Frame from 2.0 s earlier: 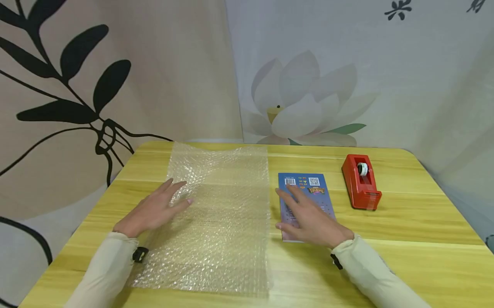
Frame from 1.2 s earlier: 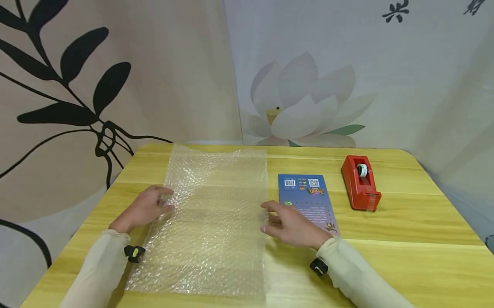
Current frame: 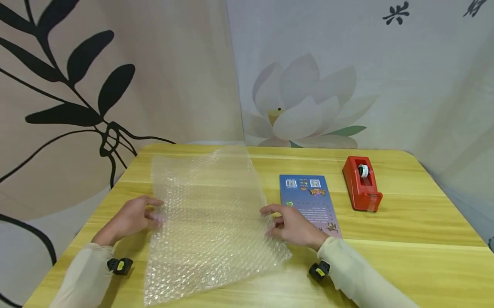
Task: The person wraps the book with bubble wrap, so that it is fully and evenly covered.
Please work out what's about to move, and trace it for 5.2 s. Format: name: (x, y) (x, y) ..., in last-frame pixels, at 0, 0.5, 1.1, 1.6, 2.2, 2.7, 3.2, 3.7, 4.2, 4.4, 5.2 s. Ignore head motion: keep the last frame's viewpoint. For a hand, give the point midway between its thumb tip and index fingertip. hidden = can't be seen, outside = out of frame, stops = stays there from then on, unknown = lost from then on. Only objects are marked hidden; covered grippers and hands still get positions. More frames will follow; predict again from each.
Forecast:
clear bubble wrap sheet: (208, 213) (205, 212) (203, 210) (210, 203) stops
blue and pink paperback book: (309, 206) (309, 206) (309, 206) (309, 206) (309, 206) (309, 206) (309, 206) (309, 206) (314, 206) (315, 207) (319, 202)
left hand: (159, 215) (152, 224) (154, 226) (169, 201) (216, 192) (245, 186) (266, 181) (277, 183) (285, 187) (290, 187) (292, 183)
right hand: (259, 222) (259, 208) (257, 199) (267, 187) (289, 186) (307, 194) (315, 200) stops

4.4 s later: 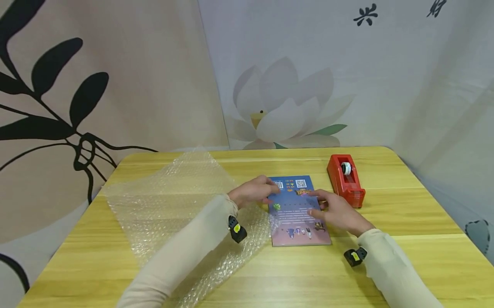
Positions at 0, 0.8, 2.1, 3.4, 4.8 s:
blue and pink paperback book: (296, 209) (299, 204) (286, 199) (231, 195) (191, 200)
left hand: (275, 189) (278, 185) (262, 188) (211, 197) (173, 201)
right hand: (302, 204) (303, 202) (294, 197) (249, 195) (209, 209)

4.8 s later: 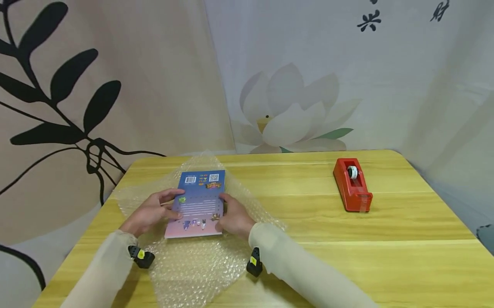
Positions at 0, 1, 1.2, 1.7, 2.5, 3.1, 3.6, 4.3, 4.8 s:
clear bubble wrap sheet: (198, 241) (198, 241) (198, 241) (198, 241) (198, 241) (198, 241) (195, 240) (194, 219) (195, 211)
left hand: (180, 203) (174, 208) (175, 209) (175, 213) (173, 227) (167, 262) (166, 251) (162, 238) (166, 230)
right hand: (215, 212) (209, 212) (211, 212) (210, 212) (209, 218) (206, 242) (203, 242) (209, 220) (215, 227)

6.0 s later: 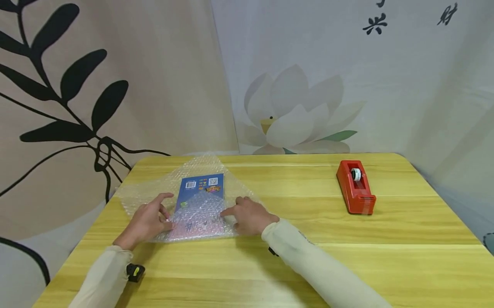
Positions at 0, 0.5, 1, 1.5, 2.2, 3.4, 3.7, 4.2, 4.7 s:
left hand: (170, 211) (169, 212) (172, 215) (170, 219) (174, 190) (184, 167) (188, 170) (188, 183) (186, 191)
right hand: (225, 222) (214, 226) (209, 223) (208, 224) (209, 225) stops

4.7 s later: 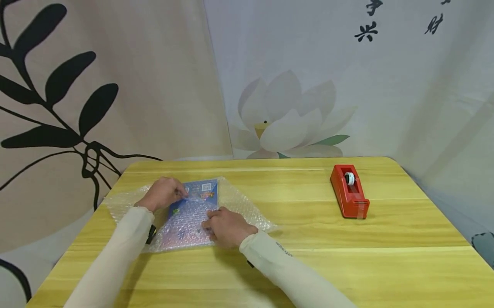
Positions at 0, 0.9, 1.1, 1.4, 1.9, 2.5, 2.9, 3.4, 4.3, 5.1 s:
left hand: (179, 197) (184, 201) (186, 202) (188, 208) (192, 213) stops
right hand: (204, 236) (204, 235) (203, 236) (203, 236) (211, 233) (251, 233) (258, 233) (254, 218) (222, 224) (209, 227)

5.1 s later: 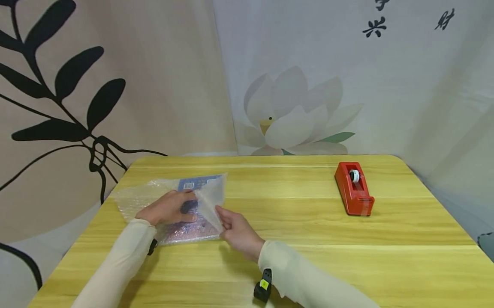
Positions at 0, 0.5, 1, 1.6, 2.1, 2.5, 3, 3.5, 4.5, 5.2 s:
left hand: (195, 209) (197, 209) (191, 197) (191, 200) (192, 211) (191, 211) (191, 208) (191, 198) (192, 199) (125, 203)
right hand: (214, 221) (213, 225) (211, 229) (211, 232) (208, 226) (201, 230) (202, 233) (202, 233) (202, 229) (200, 229)

